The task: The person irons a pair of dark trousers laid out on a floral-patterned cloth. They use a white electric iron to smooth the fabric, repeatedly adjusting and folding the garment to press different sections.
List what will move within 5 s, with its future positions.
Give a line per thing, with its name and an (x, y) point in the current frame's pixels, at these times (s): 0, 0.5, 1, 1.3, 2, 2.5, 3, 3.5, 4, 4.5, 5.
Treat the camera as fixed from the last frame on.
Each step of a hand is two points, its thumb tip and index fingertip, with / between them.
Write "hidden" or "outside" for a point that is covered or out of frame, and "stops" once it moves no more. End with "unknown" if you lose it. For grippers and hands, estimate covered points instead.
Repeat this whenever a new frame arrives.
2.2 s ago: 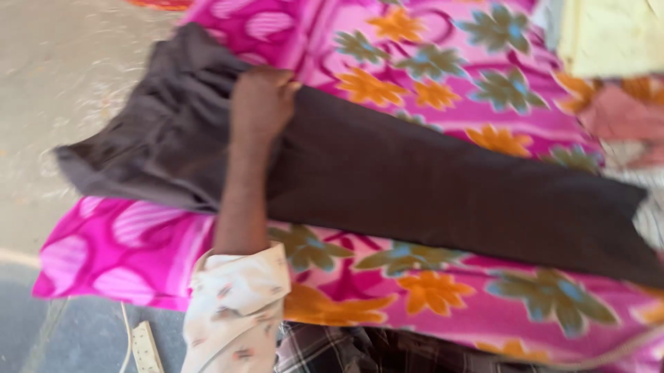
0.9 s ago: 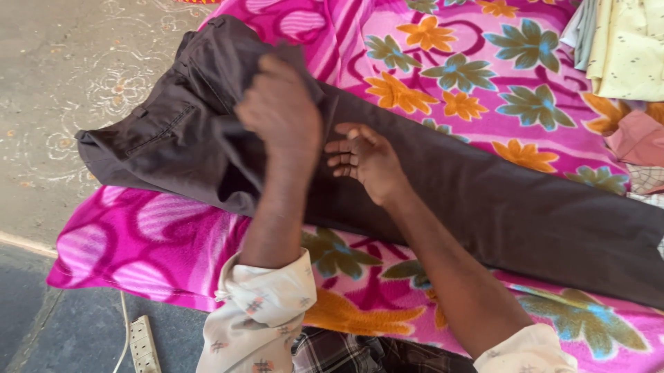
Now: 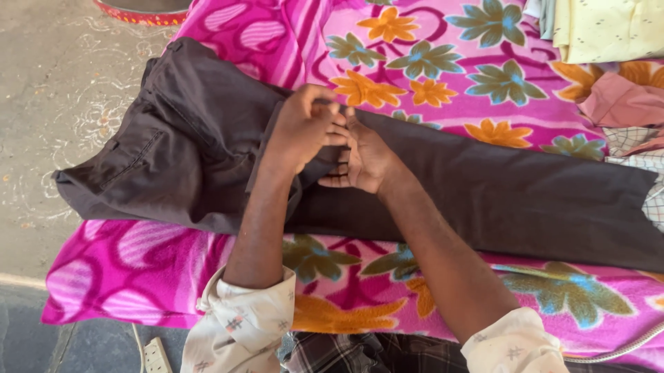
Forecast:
dark brown trousers: (327, 174) (325, 171) (327, 176) (328, 176) (336, 173) (337, 171) (337, 173) (334, 172) (347, 176) (360, 175) (340, 167)
left hand: (331, 104)/(337, 96) (301, 134)/(267, 141) (317, 136)/(307, 134) (325, 134)/(307, 110) (370, 148)/(381, 102) (368, 164)/(355, 149) (382, 147)/(376, 121) (374, 150)/(371, 127) (403, 200)/(409, 181) (406, 237)/(422, 225) (445, 203)/(448, 192)
right hand: (349, 114)/(332, 130) (351, 155)/(361, 133) (358, 139)/(366, 150) (359, 127)/(365, 137) (396, 137)/(432, 99) (435, 146)/(441, 153) (388, 167)/(415, 120) (445, 147)/(431, 130) (531, 178)/(527, 176) (449, 162)/(507, 144) (465, 160)/(468, 158)

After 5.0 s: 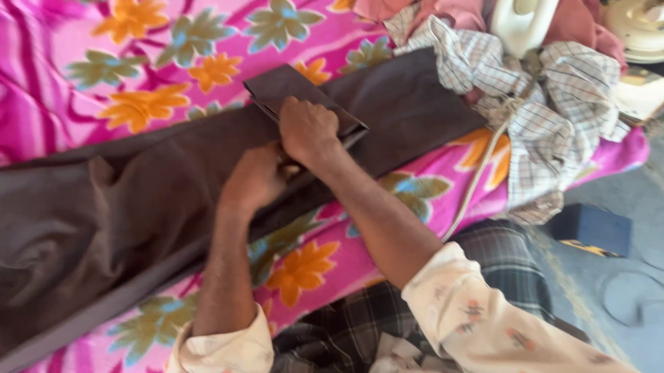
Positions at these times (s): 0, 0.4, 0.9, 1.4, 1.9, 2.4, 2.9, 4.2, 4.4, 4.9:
dark brown trousers: (171, 202) (177, 210) (177, 206) (183, 204) (184, 206) (188, 209) (201, 205) (187, 208) (182, 209) (164, 217)
left hand: (293, 172)/(292, 159) (319, 175)/(295, 131) (333, 188)/(337, 167) (333, 198)/(341, 182) (336, 201)/(346, 186) (371, 187)/(362, 165) (418, 151)/(410, 150) (434, 154)/(407, 127) (408, 143)/(390, 120) (348, 135)/(334, 106)
right hand: (292, 119)/(296, 114) (332, 100)/(335, 91) (404, 71)/(402, 56) (435, 83)/(444, 85) (413, 78)/(427, 85) (413, 77)/(423, 80) (417, 85)/(429, 87) (429, 61)/(430, 64) (425, 67)/(436, 67) (375, 113)/(372, 83)

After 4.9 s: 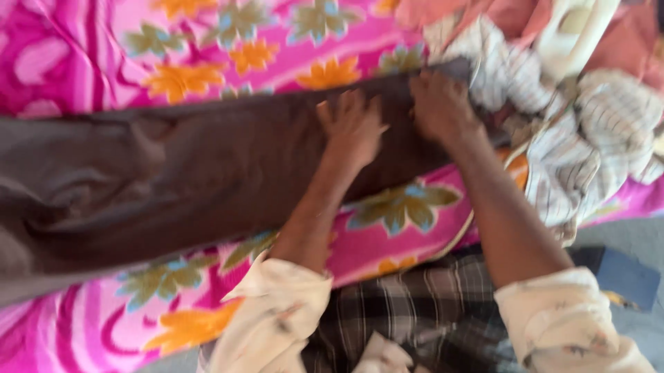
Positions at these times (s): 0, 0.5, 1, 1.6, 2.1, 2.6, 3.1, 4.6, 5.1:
dark brown trousers: (197, 174) (198, 180) (180, 182) (180, 187) (178, 185) (200, 166) (185, 156) stops
left hand: (383, 129)/(375, 99) (268, 113)/(266, 108) (255, 116)/(253, 106) (254, 104)/(256, 106) (238, 115)/(240, 111) (88, 103)/(93, 94) (97, 95)/(97, 92) unknown
right hand: (413, 113)/(416, 83) (358, 102)/(351, 96) (334, 102)/(336, 93) (329, 87)/(333, 90) (331, 100)/(340, 99) (323, 94)/(330, 87) (201, 86)/(217, 83) (193, 85)/(202, 78) (194, 78)/(202, 73)

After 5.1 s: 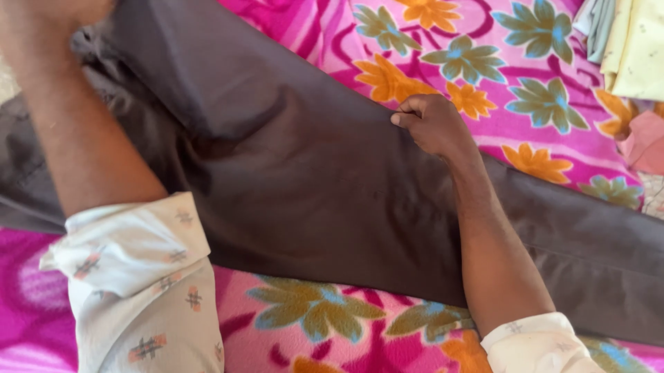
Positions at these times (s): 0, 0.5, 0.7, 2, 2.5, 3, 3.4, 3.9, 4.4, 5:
dark brown trousers: (327, 181) (326, 174) (329, 177) (319, 197) (304, 193) (283, 195) (293, 188) (324, 187) (351, 216) (346, 205)
right hand: (394, 119)/(399, 117) (397, 117)/(404, 117) (397, 119)/(404, 117) (377, 122)/(398, 107) (236, 214)/(227, 155) (194, 288)/(184, 250) (220, 290)/(211, 270) (235, 306)/(229, 290) (243, 300)/(252, 235) (252, 336)/(246, 259)

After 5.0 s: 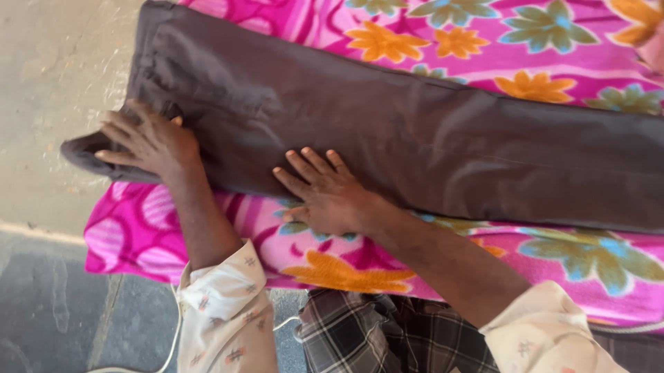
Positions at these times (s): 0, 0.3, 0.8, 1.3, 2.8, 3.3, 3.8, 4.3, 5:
dark brown trousers: (358, 130) (362, 134) (364, 136) (338, 142) (336, 145) (352, 135) (348, 136) (352, 132) (338, 132)
left hand: (176, 119)/(137, 102) (281, 115)/(271, 87) (353, 103)/(351, 91) (400, 104)/(403, 99) (407, 91)/(400, 80) (465, 142)/(446, 106) (470, 142)/(450, 107) (514, 184)/(508, 133) (497, 186)/(496, 141)
right hand: (286, 216)/(280, 169) (293, 226)/(291, 174) (446, 143)/(449, 130) (490, 117)/(489, 108) (483, 112)/(510, 82) (482, 152)/(508, 113) (600, 146)/(649, 118) (531, 164)/(568, 131) (501, 167)/(530, 132)

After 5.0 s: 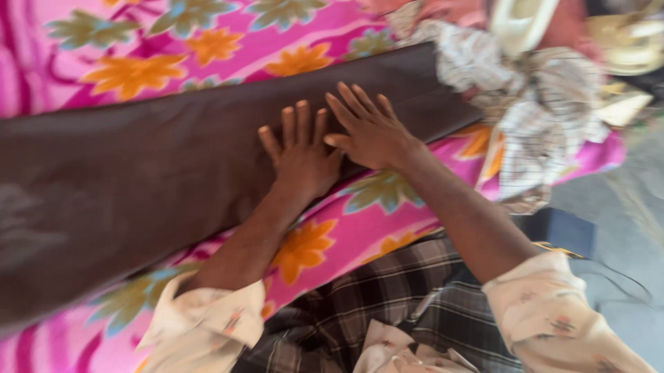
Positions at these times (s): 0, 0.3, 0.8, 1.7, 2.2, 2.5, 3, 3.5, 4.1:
dark brown trousers: (156, 178) (158, 184) (165, 180) (159, 191) (144, 190) (154, 183) (155, 187) (137, 185) (117, 189)
left hand: (342, 150)/(320, 110) (341, 158)/(316, 118) (287, 162)/(237, 139) (129, 231)/(60, 220) (158, 214)/(99, 198) (162, 211)/(103, 194) (59, 242)/outside outside outside
right hand: (334, 133)/(341, 91) (350, 144)/(361, 102) (352, 143)/(362, 102) (327, 161)/(333, 109) (307, 177)/(308, 131) (325, 171)/(326, 126) (328, 174)/(326, 130) (325, 172)/(323, 129) (323, 169)/(323, 124)

